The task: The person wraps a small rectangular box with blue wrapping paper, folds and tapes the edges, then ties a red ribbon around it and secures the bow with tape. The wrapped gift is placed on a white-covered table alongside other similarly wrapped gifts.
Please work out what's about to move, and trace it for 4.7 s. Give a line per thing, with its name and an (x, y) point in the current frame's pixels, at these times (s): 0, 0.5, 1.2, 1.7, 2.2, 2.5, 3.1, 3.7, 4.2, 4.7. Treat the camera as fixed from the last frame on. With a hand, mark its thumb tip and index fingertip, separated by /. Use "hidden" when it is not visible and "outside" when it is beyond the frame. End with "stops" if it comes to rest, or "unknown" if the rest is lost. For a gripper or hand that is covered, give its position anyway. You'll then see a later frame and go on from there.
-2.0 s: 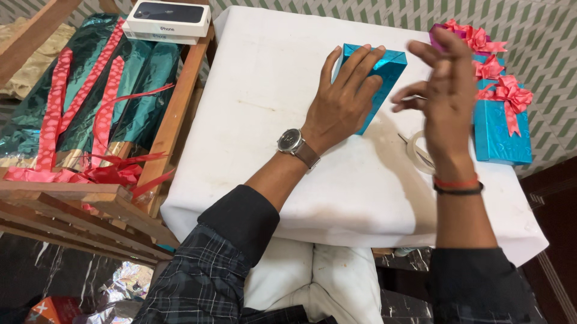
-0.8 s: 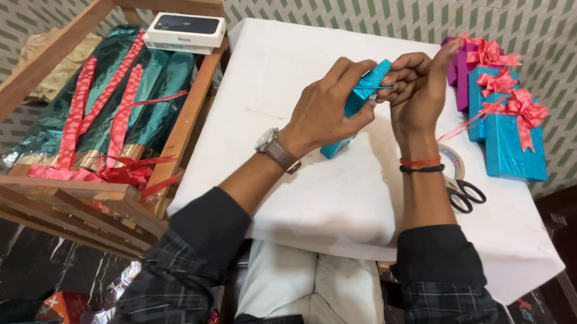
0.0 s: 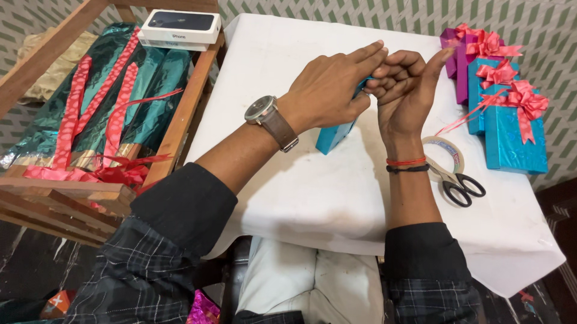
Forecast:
blue foil-wrapped box: (344, 119) (345, 115) (347, 113) (346, 112) (348, 112) (349, 113) (348, 113) (348, 113) (350, 113) (349, 101)
left hand: (355, 98)/(379, 51) (351, 94)/(378, 50) (351, 94)/(380, 50) (349, 95)/(376, 51) (354, 95)/(380, 49) (356, 97)/(381, 47) (354, 99)/(379, 48) (353, 98)/(380, 48) (357, 99)/(388, 50) (353, 88)/(331, 61)
right hand: (452, 57)/(393, 63) (399, 69)/(412, 66) (383, 78)/(387, 74) (380, 85)/(377, 76) (373, 86)/(375, 78) (364, 91)/(371, 83) (370, 93)/(372, 83) (371, 94)/(374, 79) (403, 82)/(407, 66) (404, 86)/(381, 88)

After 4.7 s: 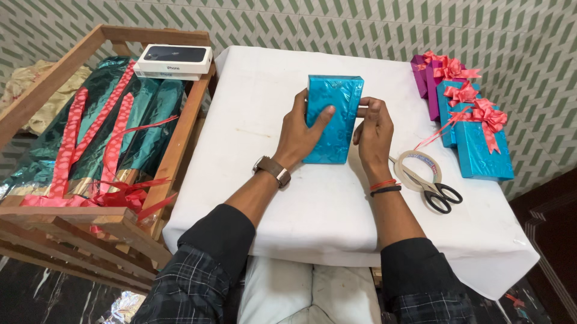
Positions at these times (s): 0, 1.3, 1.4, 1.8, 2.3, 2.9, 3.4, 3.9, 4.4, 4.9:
blue foil-wrapped box: (332, 120) (339, 103) (336, 106) (322, 113) (323, 111) (323, 118) (329, 129) (337, 114) (324, 129) (317, 113)
left hand: (334, 108)/(313, 86) (312, 115)/(308, 109) (313, 116)/(311, 112) (309, 110)/(311, 118) (303, 119)/(313, 112) (302, 108)/(311, 116) (310, 117)/(315, 123) (318, 117)/(310, 98) (286, 92)/(290, 97) (306, 111)/(305, 101)
right hand: (377, 105)/(359, 107) (349, 108)/(345, 139) (349, 106)/(349, 139) (333, 113)/(337, 144) (333, 112)/(337, 143) (328, 127)/(337, 150) (381, 95)/(361, 129) (357, 106)/(340, 107) (336, 116)/(325, 114) (309, 139)/(339, 96)

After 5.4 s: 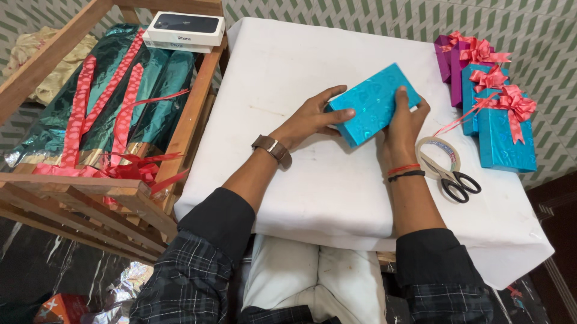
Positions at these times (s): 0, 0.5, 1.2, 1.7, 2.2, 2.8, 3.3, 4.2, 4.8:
blue foil-wrapped box: (373, 104) (354, 87) (352, 70) (354, 62) (356, 65) (355, 67) (348, 72) (354, 112) (350, 123)
left hand: (349, 113)/(343, 90) (305, 68)/(307, 76) (309, 77)/(305, 52) (309, 68)/(305, 76) (306, 70)/(308, 79) (310, 76)/(312, 56) (309, 70)/(310, 46) (343, 100)/(339, 114) (323, 86)/(321, 90)
right hand: (402, 88)/(410, 94) (429, 82)/(397, 99) (406, 91)/(401, 76) (385, 90)/(402, 64) (396, 83)/(400, 64) (373, 97)/(388, 78) (362, 97)/(376, 86) (373, 92)/(374, 89) (368, 101)/(374, 101)

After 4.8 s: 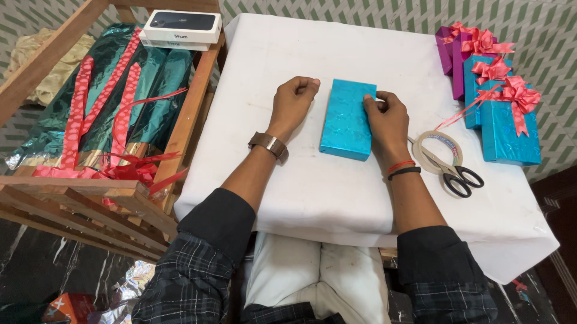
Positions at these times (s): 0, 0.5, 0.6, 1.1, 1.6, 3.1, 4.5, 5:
red ribbon pull bow: (67, 173) (67, 173) (67, 173) (67, 173) (67, 173) (36, 205) (197, 26) (363, 53)
left hand: (318, 82)/(317, 86) (322, 80)/(320, 83) (329, 84)/(326, 84) (145, 65)/(130, 53) (124, 120)/(112, 104) (116, 165)/(127, 152) (195, 16)/(194, 26) (356, 51)/(356, 54)
right hand: (365, 96)/(372, 95) (366, 95)/(368, 99) (366, 96)/(369, 101) (369, 98)/(372, 102) (368, 101)/(371, 105) (369, 98)/(373, 101) (380, 92)/(380, 94) (399, 78)/(385, 79)

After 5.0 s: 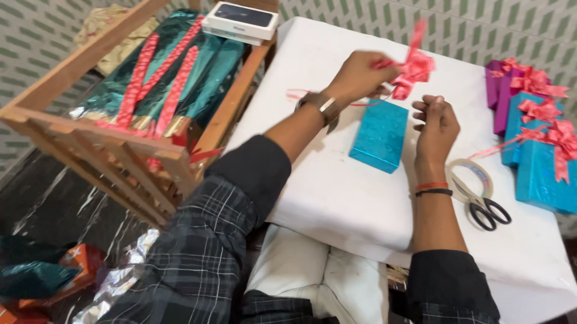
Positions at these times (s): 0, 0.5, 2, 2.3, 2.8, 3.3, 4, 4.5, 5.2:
red ribbon pull bow: (411, 68) (386, 91) (405, 103) (400, 107) (396, 108) (383, 93) stops
left hand: (401, 68)/(400, 71) (370, 88)/(376, 99) (393, 105)/(392, 95) (388, 97)/(393, 95) (386, 97)/(388, 98) (362, 76)/(363, 77) (354, 73)/(355, 73) stops
right hand: (439, 100)/(424, 101) (428, 99)/(408, 96) (406, 112)/(408, 105) (400, 112)/(403, 107) (401, 114)/(401, 108) (402, 109)/(404, 109) (402, 109)/(409, 102) (400, 109)/(407, 106) (403, 111)/(406, 108)

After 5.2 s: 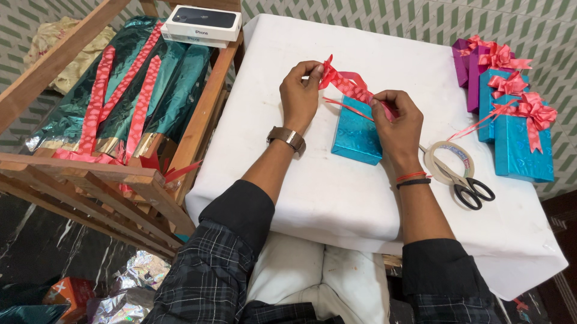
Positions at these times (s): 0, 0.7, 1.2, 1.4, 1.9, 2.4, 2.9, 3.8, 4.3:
red ribbon pull bow: (350, 86) (352, 82) (349, 75) (353, 73) (346, 69) (372, 101) (361, 97) stops
left hand: (320, 67)/(321, 67) (310, 63)/(312, 64) (296, 54)/(299, 56) (289, 53)/(292, 52) (270, 52)/(274, 52) (362, 88)/(355, 79) (358, 87)/(356, 79) (359, 95)/(364, 75) (361, 95)/(365, 79)
right hand: (374, 102)/(377, 99) (388, 98)/(391, 97) (398, 94)/(402, 93) (409, 93)/(414, 90) (424, 92)/(428, 91) (397, 91)/(402, 89) (380, 100)/(389, 88) (376, 96)/(371, 94) (376, 97)/(370, 95)

